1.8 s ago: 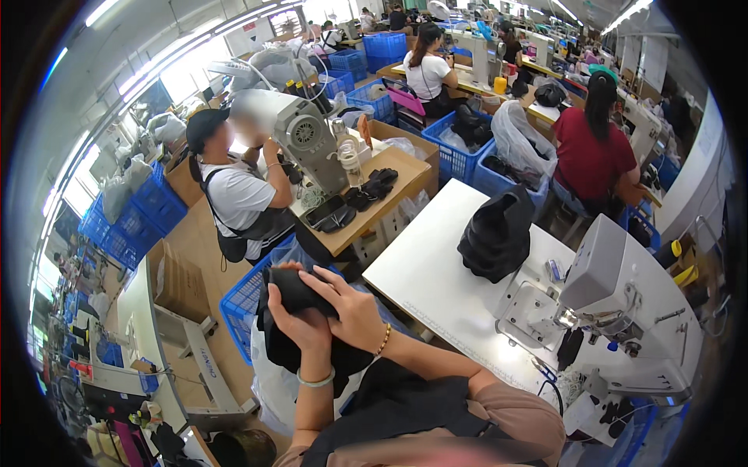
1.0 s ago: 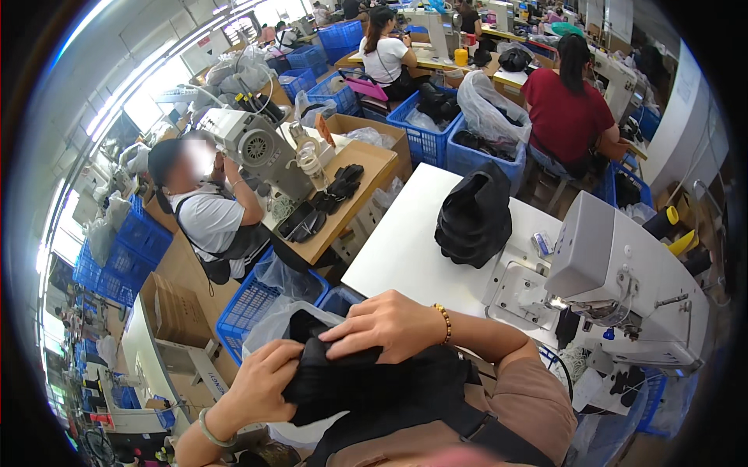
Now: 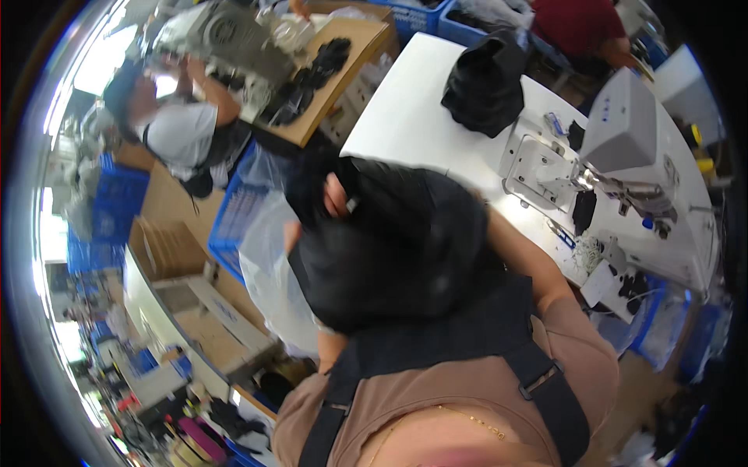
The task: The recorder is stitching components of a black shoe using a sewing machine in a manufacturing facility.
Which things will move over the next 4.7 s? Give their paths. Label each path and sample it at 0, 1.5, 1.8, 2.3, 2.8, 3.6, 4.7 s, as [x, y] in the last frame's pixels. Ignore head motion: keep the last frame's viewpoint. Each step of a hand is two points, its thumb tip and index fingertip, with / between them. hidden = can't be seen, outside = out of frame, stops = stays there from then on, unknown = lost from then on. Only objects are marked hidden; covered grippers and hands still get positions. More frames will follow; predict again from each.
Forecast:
bunch of black shoe uppers: [388, 243] [510, 29] [498, 57] [490, 59] stops
bunch of black shoe uppers: hidden hidden hidden hidden [315, 289] [360, 285] [313, 297]
large translucent white plastic bag: [278, 274] [278, 274] [278, 274] [278, 274] [278, 274] [326, 278] [310, 275]
left hand: [318, 216]/[340, 196] [451, 80]/[457, 63] [456, 58]/[455, 63] [454, 67]/[448, 71] [344, 278]/[352, 289] [363, 291]/[363, 302] [278, 311]/[299, 293]
right hand: [431, 214]/[409, 206] [566, 42]/[556, 27] [517, 71]/[510, 67] [518, 72]/[513, 74] [540, 79]/[539, 86] [379, 292]/[385, 283] [333, 307]/[297, 259]

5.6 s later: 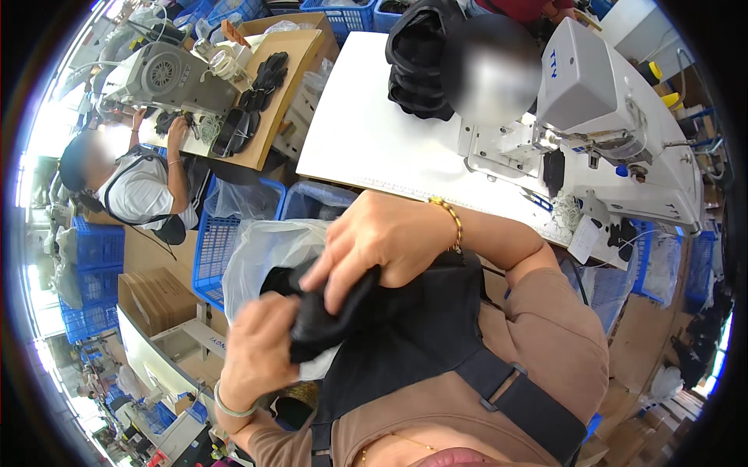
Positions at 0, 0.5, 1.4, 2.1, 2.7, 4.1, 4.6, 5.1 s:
bunch of black shoe uppers: [327, 309] [331, 269] [318, 196] [403, 155] [413, 152] [370, 208] stops
bunch of black shoe uppers: hidden hidden [303, 304] [331, 295] [349, 297] [216, 372] [197, 317] [271, 325]
left hand: [295, 353]/[297, 314] [280, 306]/[283, 255] [391, 189]/[368, 155] [348, 302]/[345, 311] [353, 298]/[357, 298] [216, 375]/[199, 308] [244, 327]/[186, 344] [244, 318]/[193, 287]
right hand: [381, 273]/[338, 306] [358, 224]/[323, 231] [363, 138]/[353, 147] [430, 137]/[425, 133] [440, 134]/[434, 124] [296, 340]/[232, 308] [218, 265]/[177, 228] [278, 277]/[211, 260]

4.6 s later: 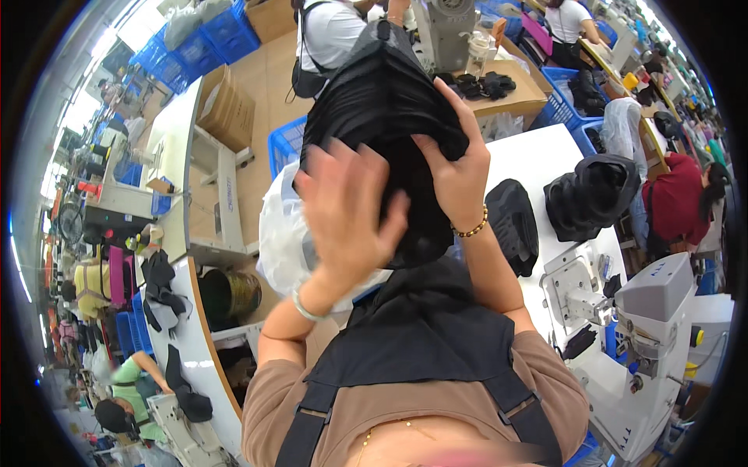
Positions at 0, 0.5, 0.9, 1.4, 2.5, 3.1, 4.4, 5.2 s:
bunch of black shoe uppers: [383, 134] [407, 208] [402, 195] [371, 196] [362, 213] [443, 171] [418, 187] [456, 259]
bunch of black shoe uppers: hidden hidden hidden [317, 258] [317, 258] [301, 282] [321, 294] [321, 294]
left hand: [380, 185]/[369, 132] [370, 183]/[381, 120] [370, 176]/[393, 119] [369, 210]/[373, 196] [377, 193]/[388, 190] [273, 313]/[279, 300] [397, 172]/[420, 100] [360, 264]/[388, 239]
right hand: [419, 134]/[441, 85] [429, 192]/[428, 126] [427, 180]/[420, 148] [388, 185]/[393, 174] [395, 206]/[393, 195] [532, 159]/[524, 138] [434, 184]/[485, 115] [465, 277]/[448, 252]

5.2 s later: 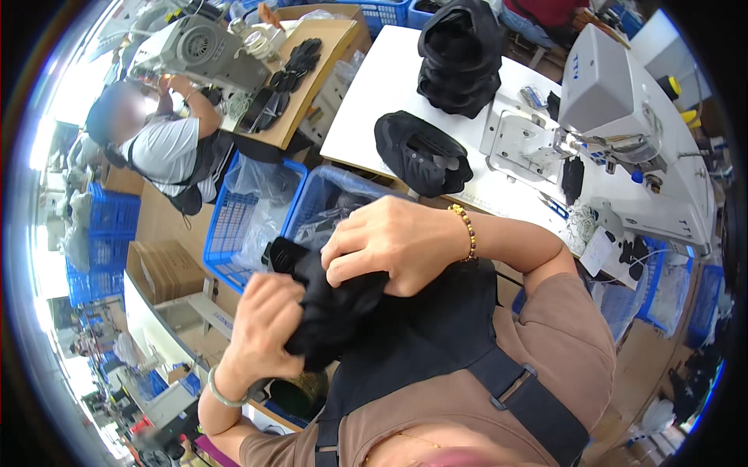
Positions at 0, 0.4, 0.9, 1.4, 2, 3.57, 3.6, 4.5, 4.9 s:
bunch of black shoe uppers: [333, 304] [382, 301] [376, 241] [323, 193] [399, 146] [424, 148] stops
bunch of black shoe uppers: [338, 342] [338, 342] [338, 342] [338, 342] [338, 342] [308, 318] [307, 315] [333, 292] [399, 329]
left hand: [299, 344]/[293, 316] [361, 350]/[367, 325] [269, 238]/[304, 213] [259, 249]/[266, 220] [411, 237]/[410, 221] [321, 353]/[324, 343] [319, 353]/[321, 343] [270, 307]/[259, 282] [345, 383]/[348, 371]
right hand: [384, 274]/[341, 282] [417, 268]/[388, 280] [438, 221]/[402, 204] [418, 168]/[373, 181] [441, 114]/[423, 118] [333, 336]/[308, 353] [327, 336]/[306, 355] [320, 258]/[294, 276] [412, 307]/[369, 322]

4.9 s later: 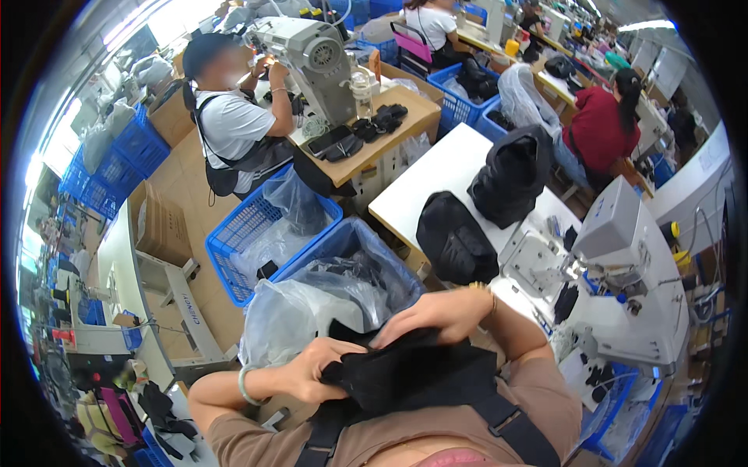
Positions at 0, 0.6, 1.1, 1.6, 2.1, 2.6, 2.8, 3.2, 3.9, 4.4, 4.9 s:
bunch of black shoe uppers: [403, 368] [336, 264] [453, 235] [464, 241] [452, 233] stops
bunch of black shoe uppers: hidden hidden hidden hidden [317, 328] [317, 328] [317, 328] [339, 319] [299, 331] [254, 341] [244, 339]
large translucent white plastic bag: [298, 321] [298, 321] [298, 321] [307, 322] [302, 332] [314, 322] [314, 313] [326, 305] [273, 322] stops
left hand: [346, 395]/[356, 383] [297, 266]/[276, 221] [458, 310]/[480, 288] [275, 324]/[281, 323] [376, 305]/[378, 310] [361, 332]/[361, 333] [349, 305]/[351, 315] [361, 291]/[368, 301] [304, 329]/[307, 322] [268, 324]/[279, 311] [241, 327]/[254, 311]
right hand: [426, 350]/[391, 348] [422, 248]/[401, 264] [507, 221]/[490, 215] [494, 230]/[492, 223] [435, 244]/[425, 238] [330, 275]/[326, 274] [344, 283]/[340, 287] [383, 300]/[385, 297] [321, 298]/[311, 298] [293, 313]/[284, 309] [274, 308]/[277, 302]

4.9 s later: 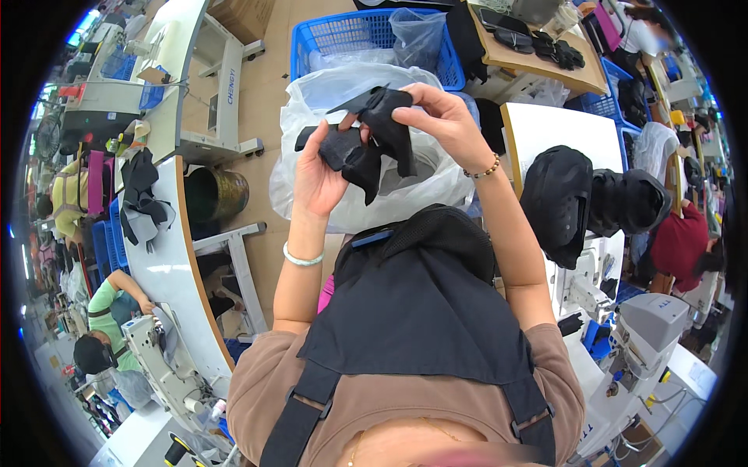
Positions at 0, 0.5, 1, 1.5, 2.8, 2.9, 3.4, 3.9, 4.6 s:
bunch of black shoe uppers: [365, 140] [378, 134] [522, 155] [516, 282] [619, 221] [591, 217] [577, 207] [577, 188] [576, 199]
large translucent white plastic bag: [368, 152] [368, 152] [368, 152] [368, 152] [368, 152] [368, 152] [368, 152] [368, 152] [400, 149]
left hand: [318, 121]/[351, 112] [346, 100]/[357, 84] [436, 141]/[456, 78] [364, 265]/[402, 266] [542, 243]/[554, 241] [544, 197]/[534, 196] [541, 195]/[514, 180] [551, 164]/[528, 156] [355, 176]/[348, 175]
right hand: [393, 125]/[398, 120] [409, 174]/[427, 97] [490, 122]/[504, 85] [479, 245]/[483, 216] [616, 246]/[614, 225] [589, 231]/[587, 217] [575, 219]/[565, 214] [573, 202]/[556, 201] [607, 257]/[612, 253]

